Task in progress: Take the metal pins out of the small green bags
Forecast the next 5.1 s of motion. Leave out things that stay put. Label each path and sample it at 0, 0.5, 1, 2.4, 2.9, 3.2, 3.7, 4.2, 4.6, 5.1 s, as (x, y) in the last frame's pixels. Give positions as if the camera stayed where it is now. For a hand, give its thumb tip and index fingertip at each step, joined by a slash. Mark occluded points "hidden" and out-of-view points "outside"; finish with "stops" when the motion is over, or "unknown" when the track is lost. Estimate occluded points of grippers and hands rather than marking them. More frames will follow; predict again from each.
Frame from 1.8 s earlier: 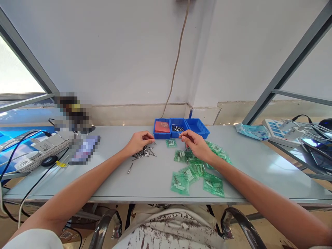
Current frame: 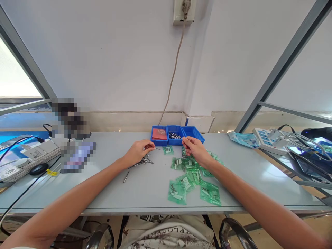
silver metal pin: (181, 138) (169, 150) (166, 156) (172, 145) (180, 141) (179, 141) (180, 140) stops
thin metal pin: (157, 149) (161, 154) (163, 156) hidden hidden hidden hidden hidden hidden hidden
small green bag: (177, 163) (177, 163) (177, 163) (177, 163) (177, 163) (177, 163) (176, 164) (165, 158) (164, 152) (166, 149)
left hand: (155, 148)/(154, 149) (160, 153)/(160, 154) (163, 155)/(164, 156) (148, 148)/(148, 151) (152, 152)/(151, 151) (154, 154)/(154, 150) (168, 177)/(175, 172) (163, 163)/(162, 164) (163, 156)/(163, 156) (172, 171)/(177, 164)
right hand: (182, 136)/(184, 144) (173, 151)/(170, 149) (170, 158)/(168, 159) (177, 147)/(175, 149) (181, 145)/(181, 146) (180, 144)/(179, 145) (182, 143)/(181, 144) (183, 142)/(182, 144) stops

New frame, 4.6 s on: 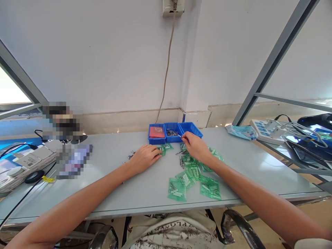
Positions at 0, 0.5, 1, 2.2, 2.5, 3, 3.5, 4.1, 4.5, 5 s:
silver metal pin: (180, 136) (180, 135) (187, 142) (197, 135) (197, 132) (197, 134) (196, 135) (193, 137) (182, 133) (178, 133)
small green bag: hidden (184, 146) (184, 146) (184, 146) (183, 141) (179, 143) (175, 143) stops
bunch of loose metal pins: (181, 160) (181, 160) (181, 160) (188, 157) (188, 157) (188, 156) (188, 156) (182, 160) (169, 161) (165, 166)
left hand: (161, 155)/(162, 154) (171, 169)/(176, 162) (182, 170)/(186, 156) (193, 166)/(191, 153) (196, 164)/(193, 147) (191, 161)/(192, 153) (197, 162)/(194, 147) (184, 163)/(184, 162) (168, 166)/(168, 166) (174, 173)/(175, 164)
right hand: (185, 138)/(183, 141) (182, 138)/(182, 140) (188, 146)/(189, 149) (196, 139)/(197, 141) (196, 135)/(197, 139) (197, 137)/(198, 140) (196, 138)/(196, 139) (194, 139)/(194, 142) (183, 135)/(183, 138) (179, 135)/(180, 138)

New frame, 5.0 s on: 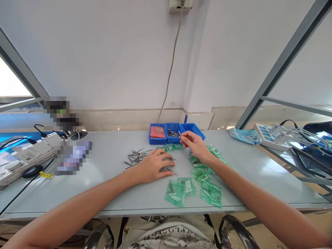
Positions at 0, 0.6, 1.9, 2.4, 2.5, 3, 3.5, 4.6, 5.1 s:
silver metal pin: (180, 134) (177, 139) (179, 137) (175, 145) stops
bunch of loose metal pins: (164, 168) (162, 166) (158, 160) (158, 161) (159, 160) (156, 160) stops
left hand: (174, 175)/(175, 166) (169, 168)/(170, 167) (162, 161)/(165, 161) (161, 161)/(165, 161) (161, 161)/(165, 161) (162, 162)/(158, 160) (160, 160)/(157, 157) (156, 157)/(155, 158) (157, 157)/(154, 158)
right hand: (181, 136)/(181, 139) (179, 141)/(178, 143) (180, 142)/(179, 143) (178, 147)/(176, 148) stops

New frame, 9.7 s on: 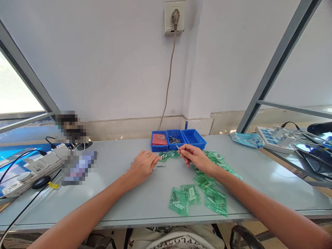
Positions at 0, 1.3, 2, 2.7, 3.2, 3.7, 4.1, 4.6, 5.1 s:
silver metal pin: (178, 147) (178, 147) (182, 145) (180, 146) (178, 149) (177, 152) (182, 145) (173, 157) (172, 162)
slim steel pin: (161, 166) (161, 166) (161, 166) (161, 166) (161, 166) (161, 166) (161, 166) (166, 164) (168, 165)
left hand: (159, 158)/(154, 165) (160, 159)/(158, 162) (160, 160)/(158, 162) (160, 159)/(158, 162) (161, 160)/(159, 162) (161, 160)/(159, 162) (161, 161)/(159, 163) (164, 165)/(163, 166) (166, 169)/(166, 170)
right hand: (180, 149)/(180, 154) (181, 148)/(180, 152) (182, 148)/(183, 149) (182, 147)/(181, 151) (181, 150)/(182, 152) (179, 153)/(179, 154) (182, 146)/(187, 153) (175, 158)/(175, 160) (175, 160)/(176, 162)

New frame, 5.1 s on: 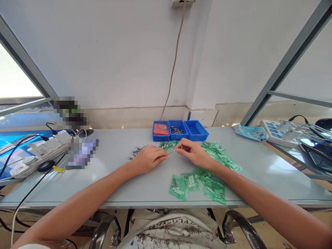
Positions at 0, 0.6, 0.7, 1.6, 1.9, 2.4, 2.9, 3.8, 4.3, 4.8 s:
silver metal pin: (174, 151) (182, 142) (184, 142) (182, 138) (182, 138) (182, 138) (184, 138) (181, 137) (184, 136) (180, 138)
left hand: (167, 157)/(167, 159) (165, 156)/(166, 156) (164, 156)/(165, 156) (164, 154)/(165, 155) (163, 155)/(165, 156) (164, 158)/(165, 158) (164, 157)/(165, 158) (161, 154)/(160, 157) (164, 153)/(162, 156) (163, 152)/(165, 153)
right hand: (177, 149)/(177, 152) (183, 140)/(187, 141) (184, 138)/(186, 141) (182, 141)/(182, 138) (182, 140)/(182, 138) (183, 138)/(183, 139) (185, 135)/(183, 139) (183, 138)/(183, 143) (184, 138)/(184, 139) (183, 140)/(184, 140)

